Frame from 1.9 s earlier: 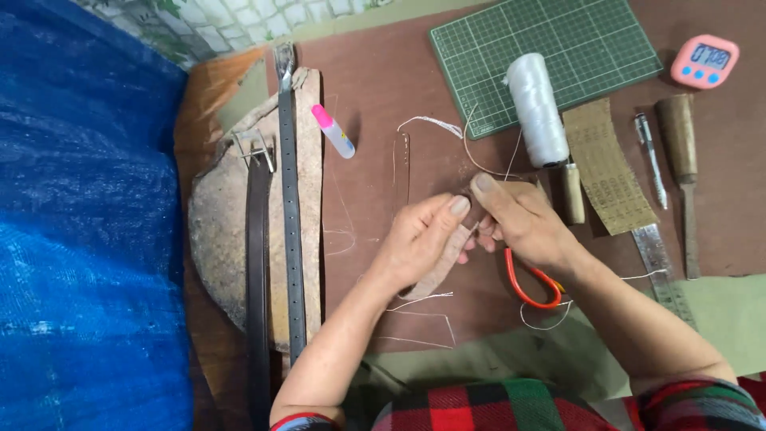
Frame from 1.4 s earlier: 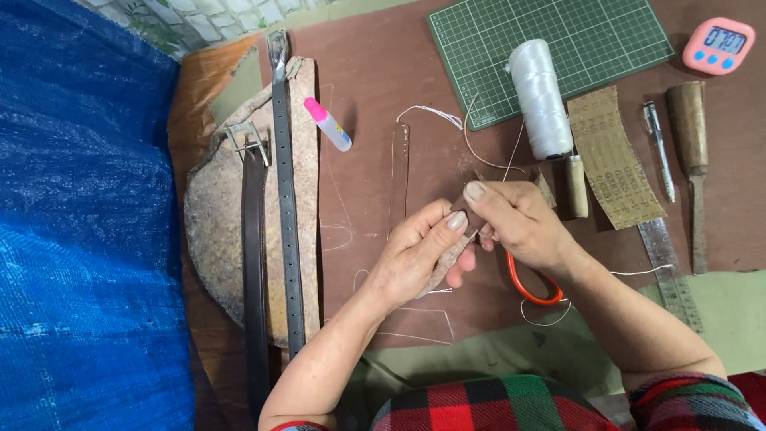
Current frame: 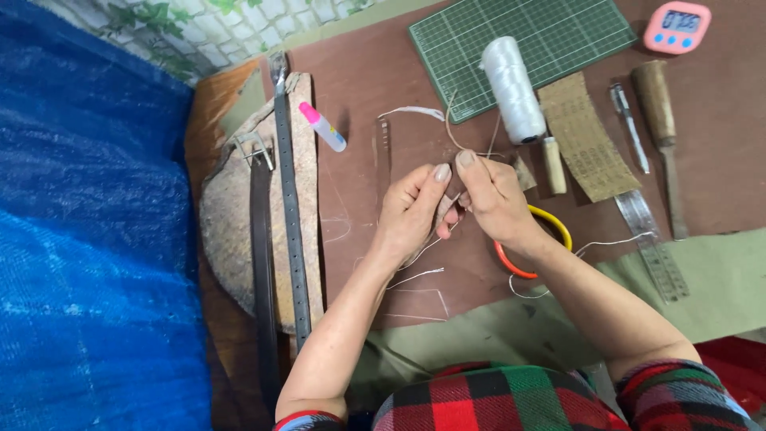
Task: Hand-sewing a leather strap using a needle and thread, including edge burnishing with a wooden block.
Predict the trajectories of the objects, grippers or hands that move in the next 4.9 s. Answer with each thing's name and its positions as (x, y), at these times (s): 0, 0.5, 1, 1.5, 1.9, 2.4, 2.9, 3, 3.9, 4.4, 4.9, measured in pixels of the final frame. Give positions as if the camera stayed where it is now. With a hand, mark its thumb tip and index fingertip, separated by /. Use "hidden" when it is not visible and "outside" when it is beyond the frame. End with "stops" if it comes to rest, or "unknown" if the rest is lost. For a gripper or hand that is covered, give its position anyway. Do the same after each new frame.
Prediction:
brown leather strap: (440, 213) (444, 192) (404, 202) (348, 211) (343, 197) (302, 87) (413, 214) (415, 224) (418, 251) stops
needle with white thread: (452, 206) (454, 206) (418, 193) (388, 168) (392, 179) (482, 111) hidden hidden hidden (376, 174) (383, 169)
left hand: (447, 168)/(459, 193) (444, 156)/(456, 182) (402, 158)/(418, 175) (328, 166)/(311, 146) (349, 172)/(337, 154) (314, 67)/(272, 17) (396, 49)/(391, 19) (395, 105)/(387, 79) (382, 164)/(378, 155) stops
right hand: (459, 153)/(456, 201) (454, 174)/(450, 149) (427, 185)/(423, 146) (418, 187)/(409, 182) (440, 213)/(415, 201) (644, 284)/(597, 204) (563, 92)/(486, 0) (485, 77)/(444, 58) (411, 200)/(415, 183) (418, 181)/(404, 178) (411, 195)/(395, 192)

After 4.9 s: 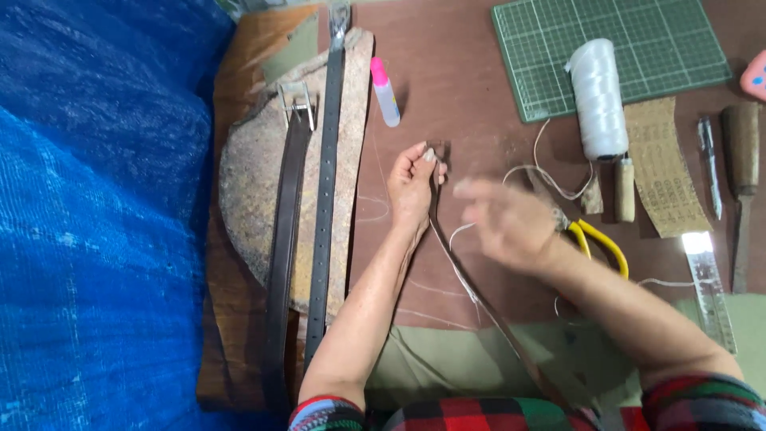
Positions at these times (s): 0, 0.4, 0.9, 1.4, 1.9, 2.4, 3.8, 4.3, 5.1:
needle with white thread: (465, 160) (478, 157) (449, 163) (445, 163) (443, 163) (441, 163) hidden hidden hidden
right hand: (493, 197)/(476, 190) (514, 137)/(524, 158) (478, 136)/(465, 117) (485, 122)/(457, 155) (460, 121)/(427, 148) (454, 162)/(472, 176) (456, 121)/(459, 135) (454, 135)/(458, 125) (438, 127)/(439, 146)

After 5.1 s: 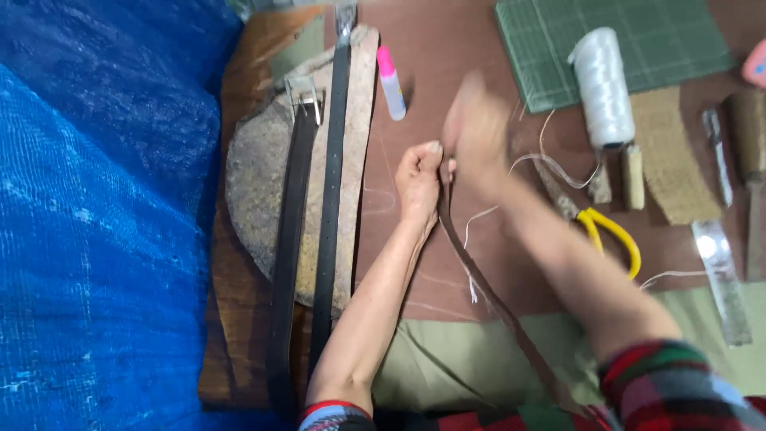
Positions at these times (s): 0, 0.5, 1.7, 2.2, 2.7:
needle with white thread: hidden (453, 142) (506, 150) (476, 143) (462, 134)
left hand: (436, 143)/(436, 141) (437, 136)/(440, 132) (442, 142)/(443, 133) stops
right hand: (446, 111)/(447, 132) (483, 92)/(455, 129) (518, 222)/(554, 155) (518, 103)/(501, 114) (505, 71)/(476, 129)

